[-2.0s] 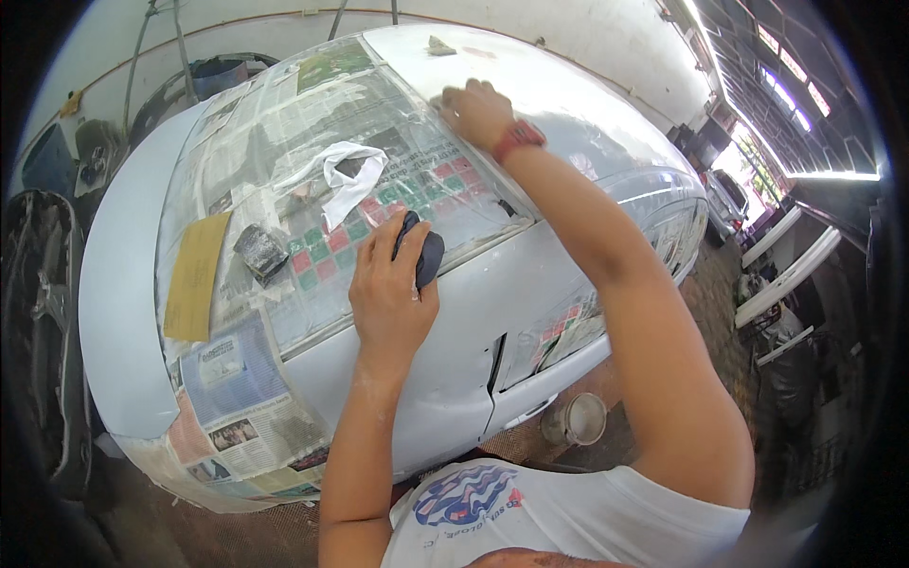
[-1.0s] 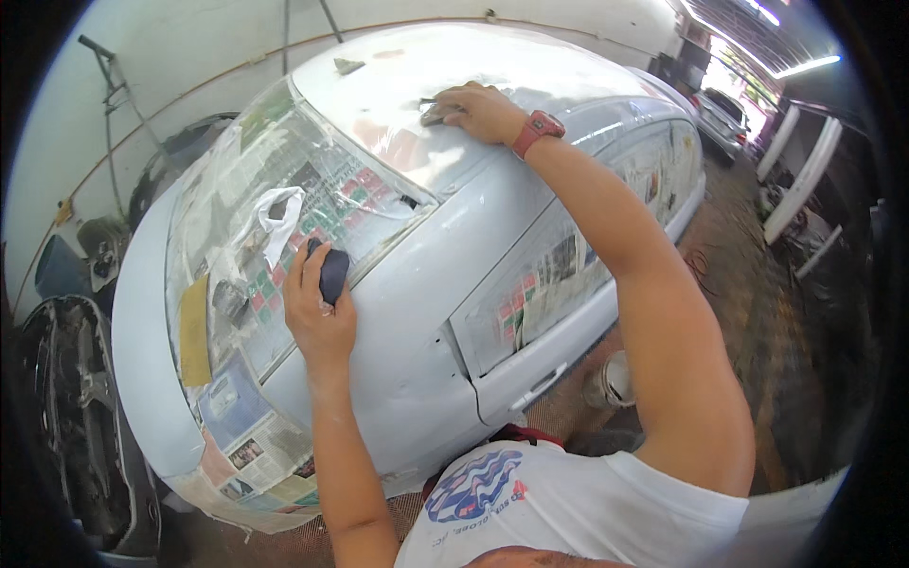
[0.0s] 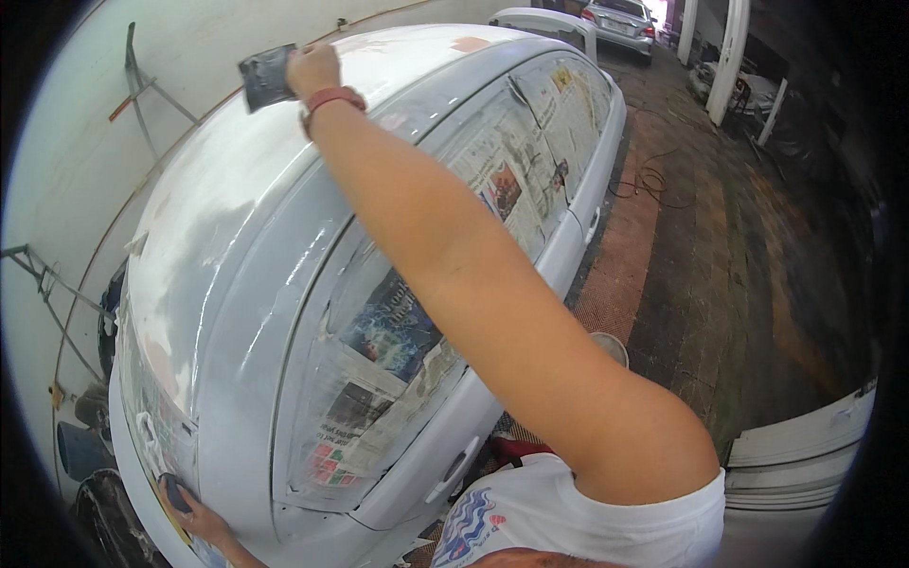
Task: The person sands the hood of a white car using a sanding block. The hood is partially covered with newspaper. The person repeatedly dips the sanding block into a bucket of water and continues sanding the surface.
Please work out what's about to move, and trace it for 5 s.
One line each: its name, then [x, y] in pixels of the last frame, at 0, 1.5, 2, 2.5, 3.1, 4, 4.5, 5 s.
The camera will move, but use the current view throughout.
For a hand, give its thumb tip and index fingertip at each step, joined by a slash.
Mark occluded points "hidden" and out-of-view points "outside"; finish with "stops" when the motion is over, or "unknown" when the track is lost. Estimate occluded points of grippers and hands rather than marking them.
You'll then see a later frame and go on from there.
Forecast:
dark blue rag: [175, 493] [190, 513] [194, 516] [192, 514] [165, 481] [156, 355] [192, 438] [197, 290]
black sandpaper sheet: [268, 77] [185, 361] [164, 327] [160, 334] [333, 434] [564, 382] [593, 371] [613, 460]
left hand: [178, 493]/[164, 485] [191, 505]/[180, 501] [195, 507]/[182, 502] [191, 505]/[180, 501] [169, 470]/[158, 461] [159, 357]/[155, 347] [191, 423]/[185, 401] [193, 298]/[185, 276]
right hand: [279, 66]/[287, 65] [186, 378]/[187, 349] [165, 340]/[167, 320] [171, 343]/[170, 330] [298, 430]/[314, 408] [617, 455]/[626, 443] [580, 375]/[589, 367] [592, 453]/[597, 449]

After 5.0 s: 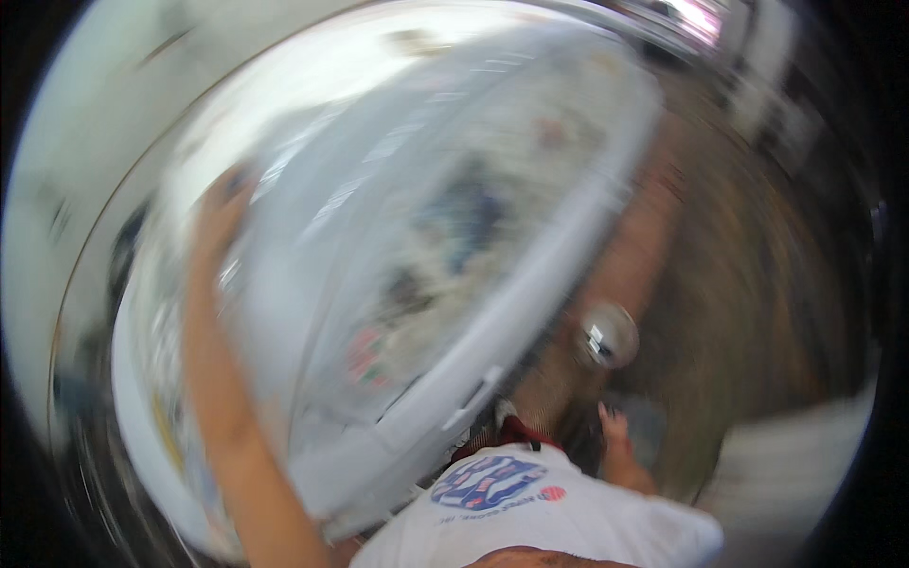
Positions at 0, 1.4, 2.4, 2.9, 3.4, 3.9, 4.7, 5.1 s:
dark blue rag: [239, 182] hidden [176, 399] [191, 410] [193, 403] stops
black sandpaper sheet: [611, 412] [601, 352] [227, 236] [216, 222] [215, 147] [210, 157] [220, 155] [219, 146]
right hand: [591, 402]/[595, 401] [610, 338]/[607, 340] [238, 260]/[216, 249] [225, 237]/[213, 230] [210, 159]/[213, 157] [210, 162]/[207, 161] [227, 162]/[216, 163] [226, 154]/[218, 156]

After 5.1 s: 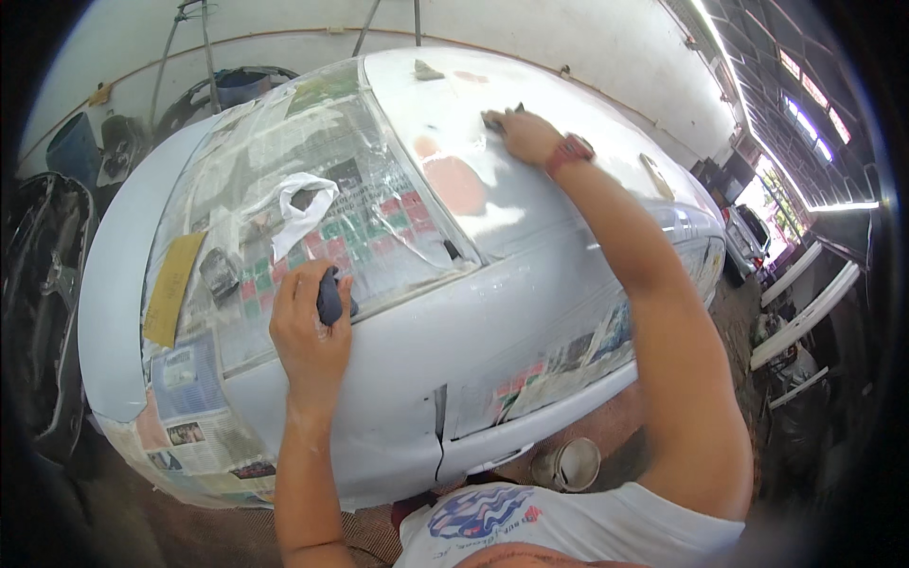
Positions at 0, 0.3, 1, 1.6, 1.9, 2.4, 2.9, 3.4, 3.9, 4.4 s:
dark blue rag: [331, 297] [324, 299] [315, 301] [310, 292] [318, 289] [318, 290] [324, 287] [316, 280] [291, 265] [537, 126]
black sandpaper sheet: [503, 119] [504, 171] [542, 175] [503, 196] [520, 196] [485, 144] [524, 130] [514, 198] [681, 352] [669, 440]
left hand: [343, 280]/[330, 264] [337, 283]/[322, 267] [337, 283]/[323, 268] [335, 280]/[320, 265] [339, 278]/[325, 262] [341, 279]/[325, 264] [344, 276]/[330, 261] [340, 273]/[326, 260] [346, 253]/[334, 243] [607, 152]/[582, 126]
right hand: [507, 132]/[489, 122] [521, 183]/[485, 169] [549, 198]/[522, 178] [513, 223]/[478, 203] [526, 215]/[496, 197] [474, 159]/[463, 144] [516, 137]/[509, 128] [507, 229]/[488, 205] [679, 364]/[678, 338] [674, 444]/[667, 436]

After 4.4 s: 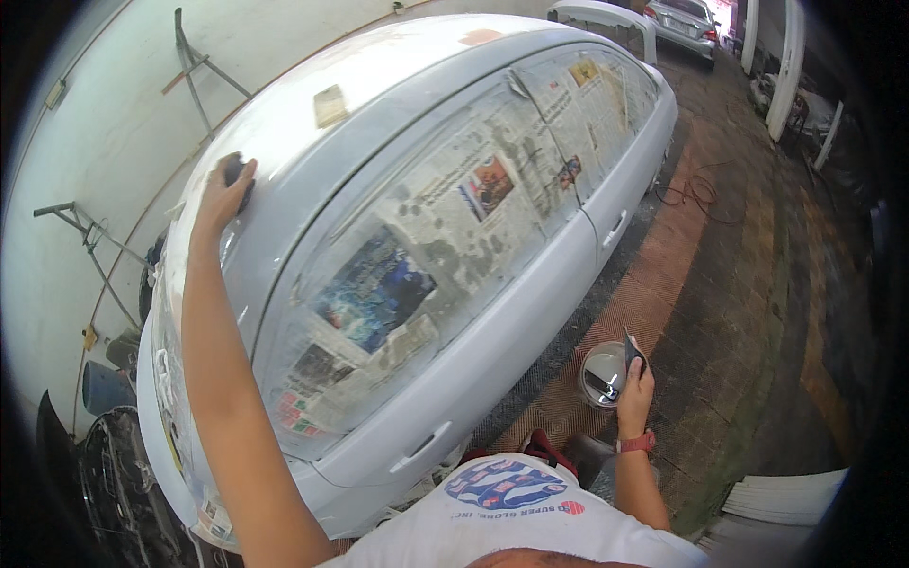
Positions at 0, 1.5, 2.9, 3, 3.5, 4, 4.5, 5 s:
dark blue rag: [237, 177] [261, 172] stops
black sandpaper sheet: [632, 354] [459, 123] [354, 71] stops
worn gray sandpaper with olive backing: [165, 425] [165, 425] [165, 425] [165, 425] [124, 367] [401, 290] [557, 280] [561, 274]
translucent beige sanding block: [331, 106] [331, 106] [329, 98] [327, 99] [369, 71] [473, 264] [597, 251] [606, 267]
left hand: [251, 162]/[236, 157] [277, 161]/[253, 148] [171, 441]/[169, 446] [172, 436]/[169, 442] [143, 383]/[130, 363] [376, 311]/[390, 309] [533, 307]/[546, 293] [575, 276]/[560, 269]
right hand: [639, 357]/[635, 343] [472, 109]/[471, 101] [358, 95]/[350, 82] [358, 92]/[347, 78] [381, 83]/[387, 53] [468, 280]/[469, 246] [585, 271]/[590, 249] [591, 290]/[604, 260]

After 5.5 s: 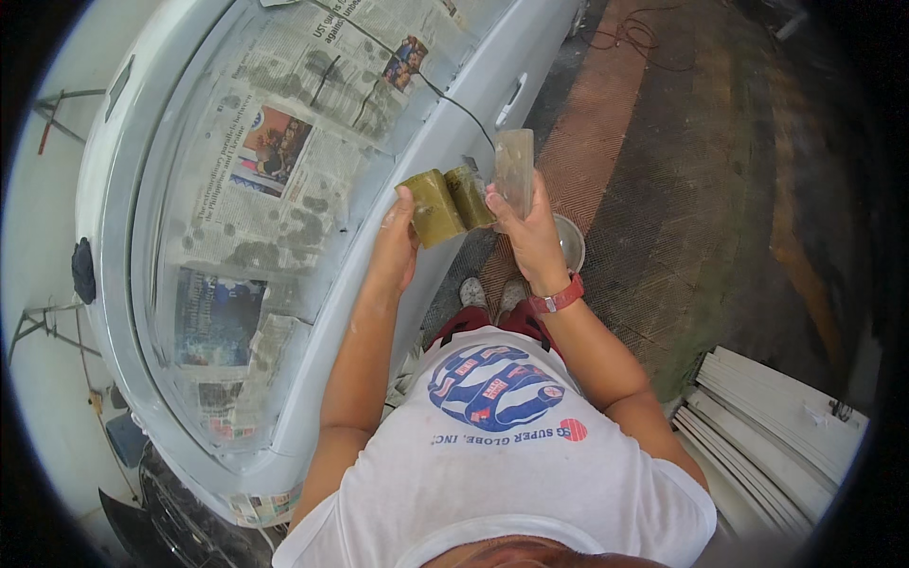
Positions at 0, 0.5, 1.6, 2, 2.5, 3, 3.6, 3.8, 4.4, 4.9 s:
dark blue rag: [84, 270] [84, 270] [84, 270] [84, 270] [84, 270] [84, 270] [84, 281] [63, 252] [569, 159] [576, 210]
worn gray sandpaper with olive backing: [446, 204] [469, 182] [435, 148] [448, 141] [532, 110] [496, 82] [594, 111] [649, 153] [635, 218] [588, 214]
translucent beige sanding block: [513, 173] [502, 164] [467, 152] [470, 137] [554, 103] [499, 76] [597, 111] [650, 155] [635, 220] [587, 214]
left hand: [397, 185]/[433, 184] [448, 220]/[463, 192] [416, 151]/[441, 117] [430, 133]/[457, 105] [519, 94]/[538, 79] [498, 79]/[456, 59] [89, 279]/[89, 276] [55, 245]/[51, 250] [586, 142]/[573, 146] [576, 213]/[579, 202]
right hand: [484, 202]/[507, 168] [469, 197]/[492, 163] [441, 178]/[478, 133] [468, 154]/[479, 119] [555, 114]/[563, 92] [510, 104]/[498, 69] [595, 115]/[594, 105] [651, 157]/[651, 151] [638, 212]/[636, 212] [585, 213]/[593, 214]

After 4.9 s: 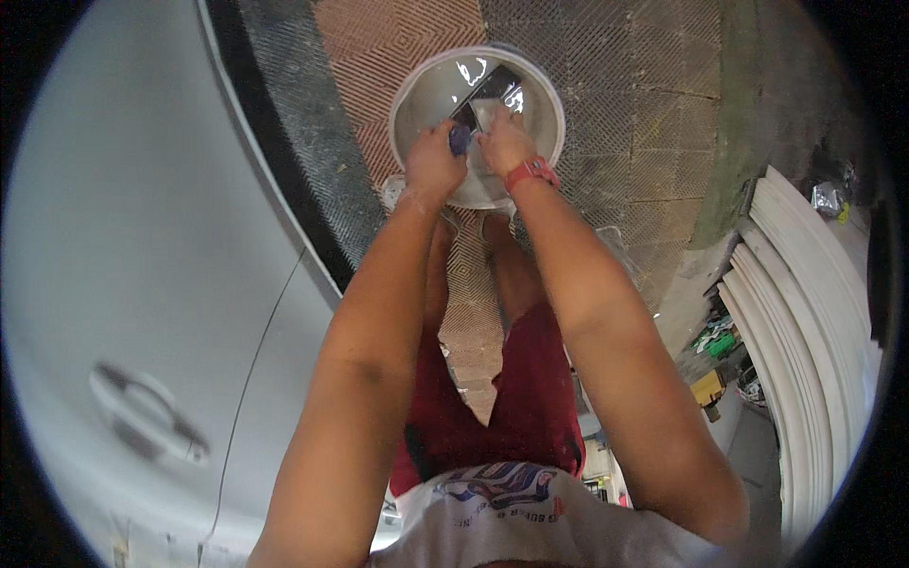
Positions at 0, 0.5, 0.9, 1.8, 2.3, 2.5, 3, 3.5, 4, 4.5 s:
dark blue rag: [457, 138] [468, 166] [483, 206] hidden hidden hidden hidden outside outside outside
worn gray sandpaper with olive backing: [487, 119] [500, 133] [514, 149] [752, 275] hidden hidden hidden hidden hidden hidden
translucent beige sanding block: [487, 116] [500, 132] [514, 149] [752, 275] hidden hidden hidden hidden hidden hidden
left hand: [460, 158]/[453, 123] [456, 131]/[446, 117] [447, 180]/[489, 171] unknown
right hand: [480, 130]/[496, 111] [480, 118]/[485, 110] [528, 155]/[514, 147] [783, 316]/[765, 189] unknown

